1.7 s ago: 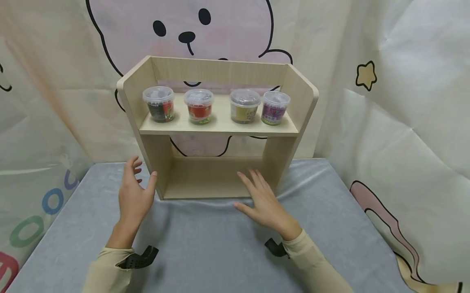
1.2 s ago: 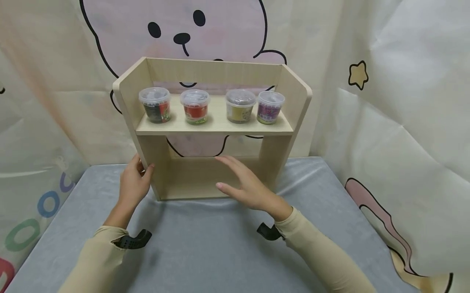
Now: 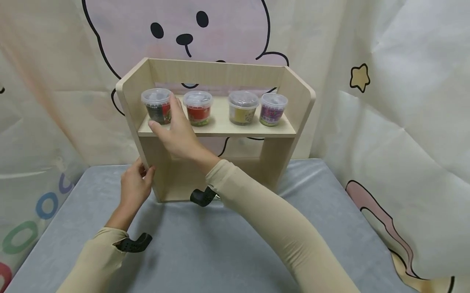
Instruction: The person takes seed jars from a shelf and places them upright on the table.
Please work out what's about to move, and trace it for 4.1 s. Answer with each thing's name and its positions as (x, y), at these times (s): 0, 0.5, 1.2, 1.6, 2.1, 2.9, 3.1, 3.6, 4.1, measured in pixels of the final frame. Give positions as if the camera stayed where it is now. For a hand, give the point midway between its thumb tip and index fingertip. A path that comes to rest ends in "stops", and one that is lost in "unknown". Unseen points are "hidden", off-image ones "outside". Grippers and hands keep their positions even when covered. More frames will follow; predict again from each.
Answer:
clear seed jar with black and red label: (157, 106) (155, 101) (155, 101) (145, 97) (171, 151) (189, 219) (184, 223) (181, 227) (181, 227)
right hand: (163, 104) (161, 91) (156, 93) (148, 94) (177, 148) (192, 217) (187, 225) stops

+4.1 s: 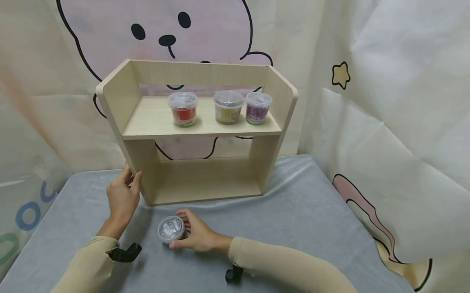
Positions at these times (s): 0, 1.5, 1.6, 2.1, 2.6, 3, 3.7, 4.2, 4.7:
clear seed jar with red label: (184, 109) (184, 109) (184, 109) (184, 108) (183, 108) (178, 107) (187, 145) (197, 183) (204, 207)
right hand: (175, 229) (202, 120) (200, 113) (189, 100) (185, 99) (179, 101) (189, 142) (199, 183) (206, 207)

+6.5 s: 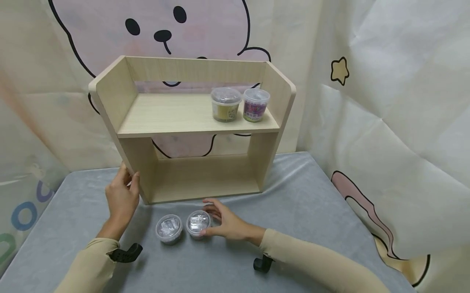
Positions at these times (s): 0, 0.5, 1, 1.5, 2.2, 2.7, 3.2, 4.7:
clear seed jar with yellow label: (225, 104) (225, 104) (225, 104) (221, 103) (217, 102) (216, 101) (211, 104) (234, 171)
right hand: (204, 217) (216, 186) (240, 119) (233, 103) (222, 93) (220, 93) (211, 97) (235, 169)

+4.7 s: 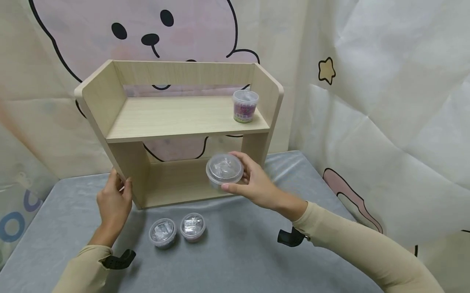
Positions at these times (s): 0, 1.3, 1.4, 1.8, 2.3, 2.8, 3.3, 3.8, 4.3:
clear seed jar with yellow label: (225, 173) (228, 212) (228, 216) (225, 221) stops
right hand: (226, 170) (230, 212) (229, 215) (227, 221) (227, 220) (244, 197) (255, 166) (266, 125) (258, 104)

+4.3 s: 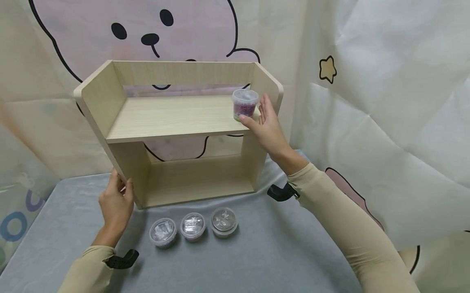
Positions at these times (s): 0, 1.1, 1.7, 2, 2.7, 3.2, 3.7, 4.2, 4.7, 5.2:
clear seed jar with purple label: (245, 105) (245, 105) (242, 104) (240, 105) (248, 128) (254, 156) (258, 178) (258, 198) (256, 209) (256, 210)
right hand: (258, 103) (248, 95) (241, 96) (239, 98) (249, 123) (253, 153) (259, 176) (258, 197) (257, 208) (257, 210)

